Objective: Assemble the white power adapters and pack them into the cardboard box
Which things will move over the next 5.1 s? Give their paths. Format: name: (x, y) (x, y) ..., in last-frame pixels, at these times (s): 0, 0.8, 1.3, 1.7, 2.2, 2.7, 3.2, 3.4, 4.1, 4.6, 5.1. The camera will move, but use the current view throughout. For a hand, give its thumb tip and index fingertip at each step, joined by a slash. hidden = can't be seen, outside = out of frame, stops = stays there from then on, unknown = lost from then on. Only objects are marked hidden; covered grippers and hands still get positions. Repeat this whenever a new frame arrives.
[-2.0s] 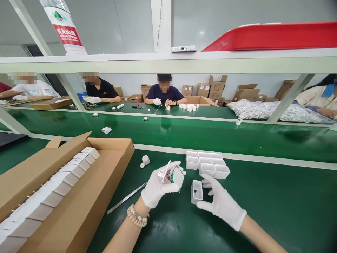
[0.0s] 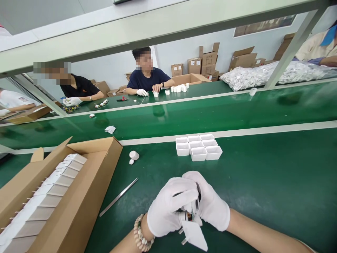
white plastic adapter shell: (197, 200) (197, 197) (197, 196) (197, 194) (197, 197) (197, 199) (198, 200) (198, 199) (191, 192) (193, 196) (196, 196)
circuit board assembly with white plug cover: (191, 221) (190, 213) (188, 210) (188, 210) (189, 210) (189, 214) (190, 217) (193, 214) (193, 203) (192, 207) (195, 209)
left hand: (208, 233)/(207, 200) (205, 217)/(204, 186) (205, 218)/(201, 184) (200, 212)/(198, 184) (205, 219)/(199, 185) (206, 223)/(205, 189) (210, 221)/(205, 197) (209, 221)/(204, 193) (201, 214)/(196, 177) (201, 215)/(198, 181) (201, 217)/(199, 181)
right hand: (189, 180)/(185, 190) (186, 213)/(185, 180) (187, 214)/(186, 180) (186, 205)/(186, 180) (186, 213)/(185, 182) (185, 207)/(185, 180) (186, 208)/(185, 183) (186, 211)/(186, 183) (194, 208)/(182, 177) (188, 202)/(181, 176) (189, 205)/(182, 175)

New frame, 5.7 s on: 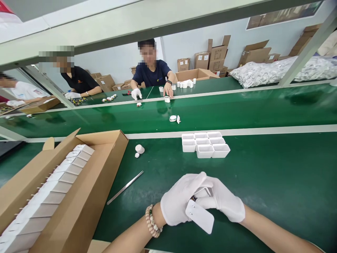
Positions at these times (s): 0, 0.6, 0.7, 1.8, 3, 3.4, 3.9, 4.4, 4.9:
white plastic adapter shell: (203, 193) (200, 186) (200, 186) (204, 189) (203, 190) (205, 188) (198, 191) (202, 200) (200, 198)
circuit board assembly with white plug cover: (199, 210) (197, 202) (197, 202) (197, 202) (196, 196) (199, 198) (198, 183) (197, 189) (194, 191)
left hand: (207, 214)/(209, 177) (196, 177)/(198, 173) (196, 178)/(197, 171) (208, 197)/(207, 183) (203, 199)/(203, 182) (207, 203)/(206, 186) (206, 194)/(202, 174) (194, 201)/(201, 195) (196, 196)/(197, 198)
right hand: (195, 206)/(185, 186) (193, 196)/(192, 180) (193, 195)/(191, 181) (194, 198)/(192, 182) (194, 198)/(189, 186) (197, 189)/(200, 198) (188, 193)/(190, 169) (195, 214)/(187, 183) (196, 215)/(195, 197)

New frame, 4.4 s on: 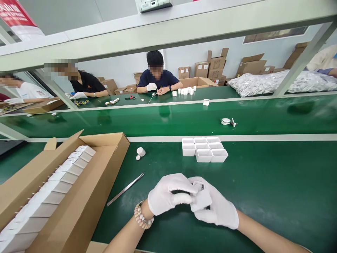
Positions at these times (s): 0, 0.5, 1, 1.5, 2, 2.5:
white plastic adapter shell: (202, 201) (200, 199) (201, 200) (200, 198) (203, 193) (201, 191)
circuit board assembly with white plug cover: (197, 190) (195, 192) (195, 195) (194, 194) (199, 188) (204, 194)
left hand: (194, 199)/(201, 195) (196, 196)/(198, 199) (196, 200)/(197, 203) (198, 203)/(196, 204) (204, 205)/(199, 176) (203, 192)/(197, 183)
right hand: (195, 214)/(188, 185) (196, 216)/(195, 198) (196, 218)/(194, 198) (197, 218)/(189, 192) (195, 179)/(196, 186) (203, 173)/(196, 193)

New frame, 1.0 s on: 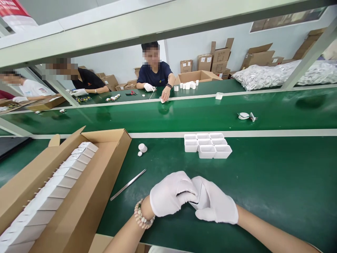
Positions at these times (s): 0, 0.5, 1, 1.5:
white plastic adapter shell: (202, 197) (202, 195) (204, 191) (203, 189)
circuit board assembly with white plug cover: (196, 192) (196, 192) (200, 186) (206, 191)
left hand: (198, 198)/(198, 201) (199, 201)/(198, 201) (206, 202)/(201, 173) (205, 190)/(198, 181)
right hand: (198, 215)/(195, 195) (198, 216)/(191, 189) (197, 176)/(197, 183) (205, 170)/(197, 191)

